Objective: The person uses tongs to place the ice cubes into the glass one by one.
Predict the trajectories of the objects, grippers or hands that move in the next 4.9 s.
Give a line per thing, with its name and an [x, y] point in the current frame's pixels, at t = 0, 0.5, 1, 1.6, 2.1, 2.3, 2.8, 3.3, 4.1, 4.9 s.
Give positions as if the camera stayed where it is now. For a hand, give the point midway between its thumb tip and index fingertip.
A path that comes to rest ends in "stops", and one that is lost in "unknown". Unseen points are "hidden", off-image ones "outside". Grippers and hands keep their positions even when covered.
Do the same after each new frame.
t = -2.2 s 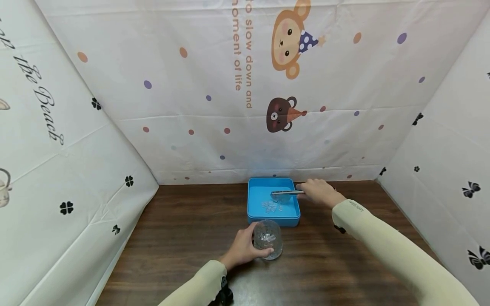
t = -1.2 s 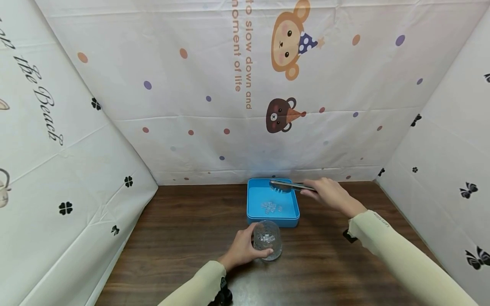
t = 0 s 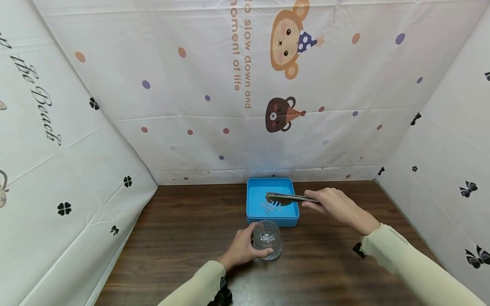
metal tongs: [291, 199] [292, 210] [291, 218] [291, 218] [290, 217] [288, 209] [285, 194] [287, 189] [290, 195] [290, 199]
clear ice cube: [269, 200] [269, 211] [267, 221] hidden hidden hidden hidden hidden hidden hidden
right hand: [309, 207] [313, 219] [311, 227] [308, 227] [306, 225] [305, 216] [302, 199] [302, 194] [305, 200] [305, 204]

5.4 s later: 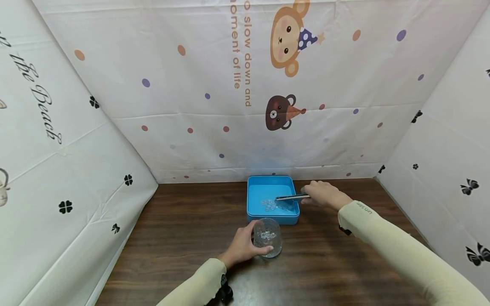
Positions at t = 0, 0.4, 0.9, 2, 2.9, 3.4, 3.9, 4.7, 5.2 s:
metal tongs: [291, 199] [290, 199] [291, 197] [290, 184] [289, 189] [287, 204] [288, 210] stops
right hand: [305, 202] [305, 201] [306, 201] [303, 188] [309, 198] [309, 212] [309, 219] stops

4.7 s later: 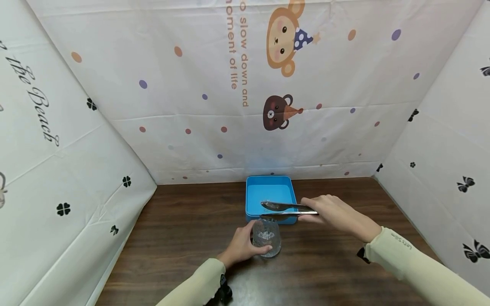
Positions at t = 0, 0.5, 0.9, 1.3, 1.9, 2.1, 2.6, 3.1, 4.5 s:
metal tongs: [288, 210] [287, 209] [285, 204] [280, 196] [280, 187] [279, 186] [280, 185] [280, 185] [278, 193]
right hand: [304, 218] [303, 217] [301, 211] [299, 202] [294, 191] [293, 187] [294, 185] [294, 185] [292, 192]

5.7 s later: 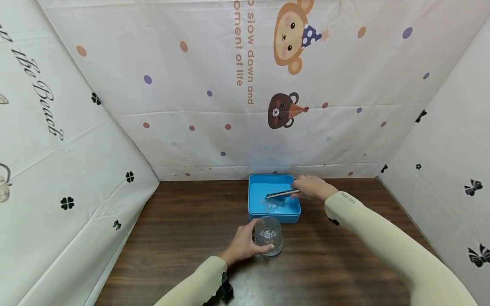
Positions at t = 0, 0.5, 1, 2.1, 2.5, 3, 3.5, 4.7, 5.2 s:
metal tongs: [282, 195] [281, 194] [282, 193] [289, 184] [290, 185] [289, 190] [290, 202] [292, 211] [292, 210]
right hand: [295, 197] [294, 197] [296, 196] [305, 192] [308, 193] [309, 198] [311, 210] [312, 219] [310, 219]

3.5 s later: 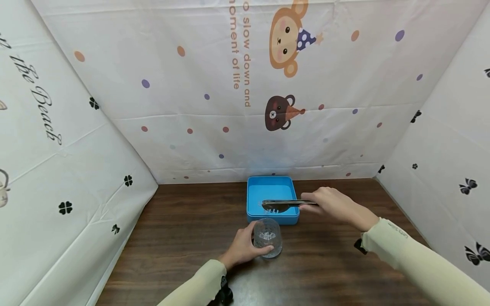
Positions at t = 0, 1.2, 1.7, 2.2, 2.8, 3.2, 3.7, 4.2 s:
metal tongs: [288, 203] [290, 212] [290, 211] [284, 200] [278, 187] [276, 185] [275, 189] [274, 193]
right hand: [309, 211] [310, 220] [308, 219] [302, 207] [293, 189] [290, 186] [288, 189] [287, 194]

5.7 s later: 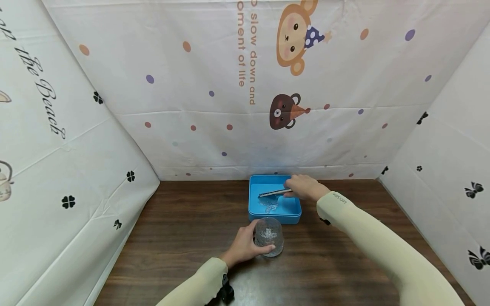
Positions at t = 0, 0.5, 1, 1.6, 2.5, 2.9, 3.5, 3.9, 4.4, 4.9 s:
metal tongs: [275, 194] [275, 193] [277, 191] [282, 186] [295, 187] [296, 188] [294, 201] [293, 211] stops
clear ice cube: hidden hidden hidden hidden hidden hidden [273, 204] [269, 214] [268, 218] [267, 227]
right hand: [288, 197] [289, 197] [292, 196] [300, 194] [312, 197] [314, 199] [317, 210] [315, 220] [313, 223] [311, 224]

